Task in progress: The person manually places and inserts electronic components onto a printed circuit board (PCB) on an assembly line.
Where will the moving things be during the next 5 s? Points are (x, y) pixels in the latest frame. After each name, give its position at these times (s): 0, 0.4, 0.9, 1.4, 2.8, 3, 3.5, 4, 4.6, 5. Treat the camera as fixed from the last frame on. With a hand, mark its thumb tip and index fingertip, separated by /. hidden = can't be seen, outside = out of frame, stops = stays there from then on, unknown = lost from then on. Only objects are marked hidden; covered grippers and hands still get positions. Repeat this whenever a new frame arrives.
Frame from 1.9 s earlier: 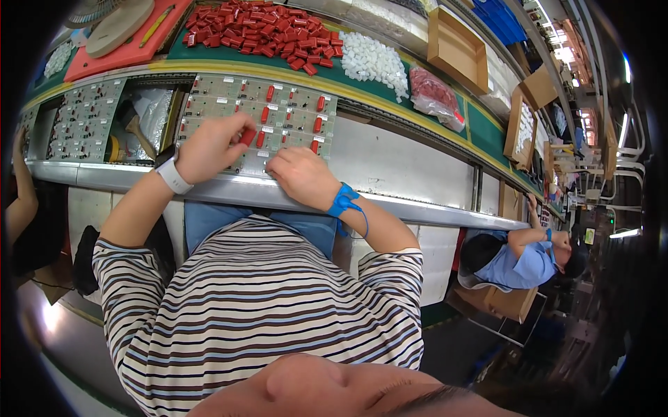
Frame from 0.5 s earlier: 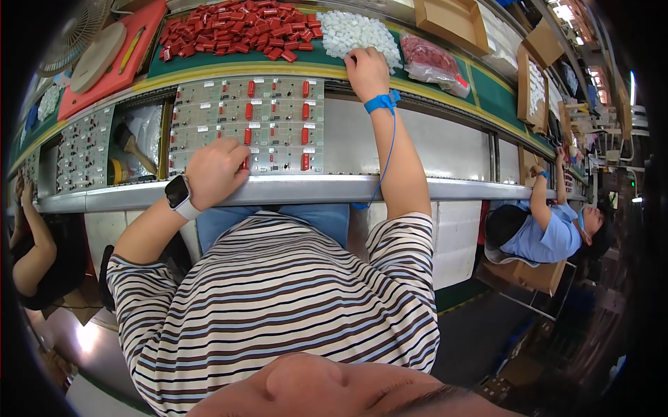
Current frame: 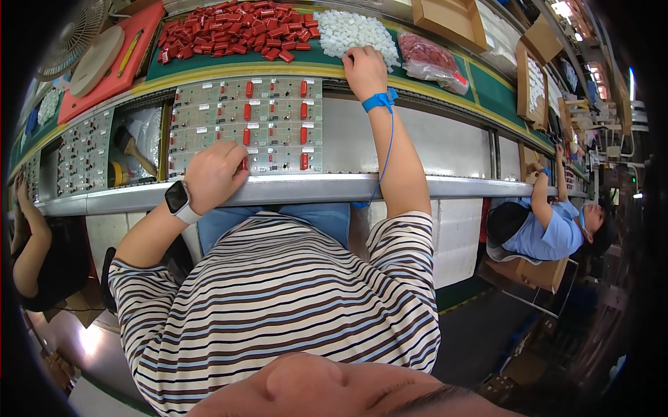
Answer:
red capacitor: (244, 164) (247, 165) (269, 164) stops
red capacitor: hidden hidden hidden hidden (218, 75) (219, 78) (215, 82) (222, 91) (221, 93) (219, 97)
green circuit board panel: (246, 124) (246, 124) (262, 124) stops
left hand: (241, 171)/(243, 156) (243, 171)/(246, 157) (263, 172)/(271, 153) (195, 58)/(193, 43) (219, 81)/(225, 70) (220, 83)/(223, 71) (214, 88)/(215, 72) (216, 99)/(220, 78) (214, 100)/(218, 74) (211, 104)/(216, 89)

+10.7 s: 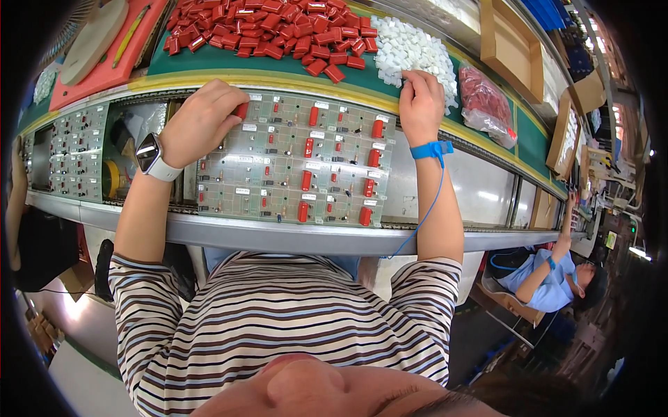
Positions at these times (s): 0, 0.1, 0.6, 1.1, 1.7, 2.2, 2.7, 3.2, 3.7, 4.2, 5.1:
red capacitor: hidden hidden hidden hidden hidden hidden (212, 72) (223, 110) (234, 126) (239, 134) (239, 132)
left hand: (230, 120)/(241, 100) (230, 120)/(243, 99) (234, 118)/(244, 97) (233, 118)/(247, 97) (216, 80)/(220, 62) (209, 44)/(208, 32) (221, 75)/(219, 64) (220, 122)/(226, 97) (227, 138)/(234, 115) (232, 142)/(237, 123) (233, 140)/(236, 123)
right hand: (409, 84)/(405, 74) (409, 84)/(405, 74) (408, 83)/(404, 74) (409, 81)/(404, 72) (410, 82)/(408, 75) (406, 80)/(407, 79) (409, 75)/(409, 74) (374, 64)/(376, 59) (266, 140)/(261, 136) (266, 146)/(262, 140) (410, 81)/(416, 73)

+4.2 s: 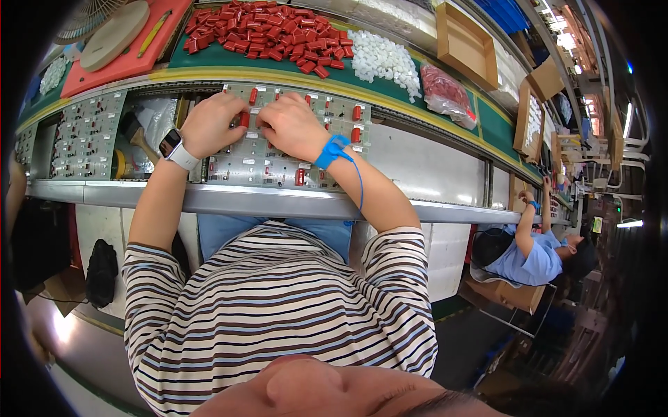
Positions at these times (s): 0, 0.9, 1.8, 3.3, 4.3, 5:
red capacitor: hidden hidden hidden hidden (225, 78) (242, 143)
left hand: (239, 126)/(243, 111) (239, 125)/(242, 111) (240, 127)/(245, 111) (238, 129)/(240, 119) (223, 90)/(226, 75) (237, 151)/(242, 136)
right hand: (266, 130)/(263, 126) (380, 82)/(385, 75) (380, 80)/(383, 74) (384, 82)/(386, 78) (267, 152)/(265, 146) (265, 148)/(265, 144)

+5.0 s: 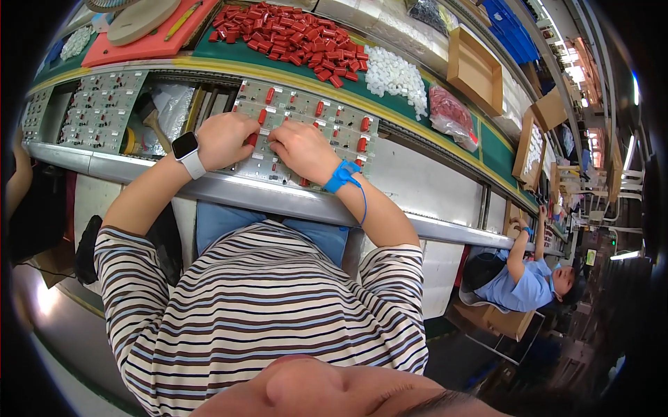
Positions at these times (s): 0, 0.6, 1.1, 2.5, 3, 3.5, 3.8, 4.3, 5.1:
left hand: (247, 146)/(253, 132) (249, 148)/(257, 136) (179, 119)/(185, 100) (49, 165)/(58, 145) (71, 151)/(81, 136) (147, 127)/(158, 109) (186, 127)/(201, 113) (203, 125)/(223, 118) (339, 138)/(348, 135)
right hand: (274, 146)/(274, 143) (273, 150)/(273, 146) (271, 154)/(273, 152) (264, 153)/(270, 152) (265, 153)/(273, 152) (266, 153)/(273, 153) (265, 154)/(272, 152) (268, 156)/(272, 148) (352, 152)/(350, 146)

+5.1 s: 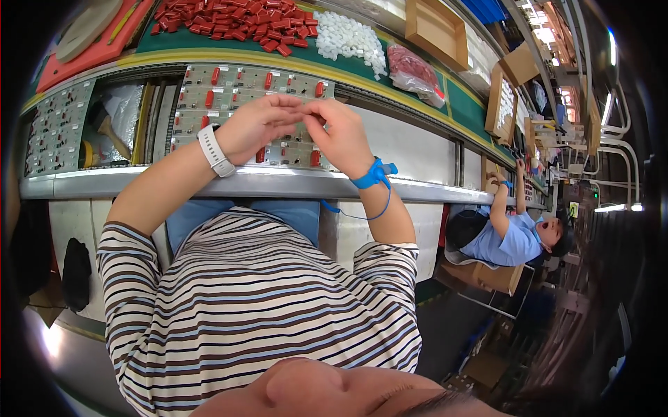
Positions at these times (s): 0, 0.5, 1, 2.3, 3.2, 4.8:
left hand: (291, 106)/(302, 103) (274, 96)/(285, 83) (271, 94)/(285, 86) (298, 131)/(316, 135) (148, 115)/(143, 84) (188, 36)/(189, 28)
right hand: (308, 119)/(304, 113) (304, 143)/(301, 138) (298, 147)/(296, 143) (318, 168)/(318, 159) (331, 134)/(328, 126) (350, 60)/(353, 58)

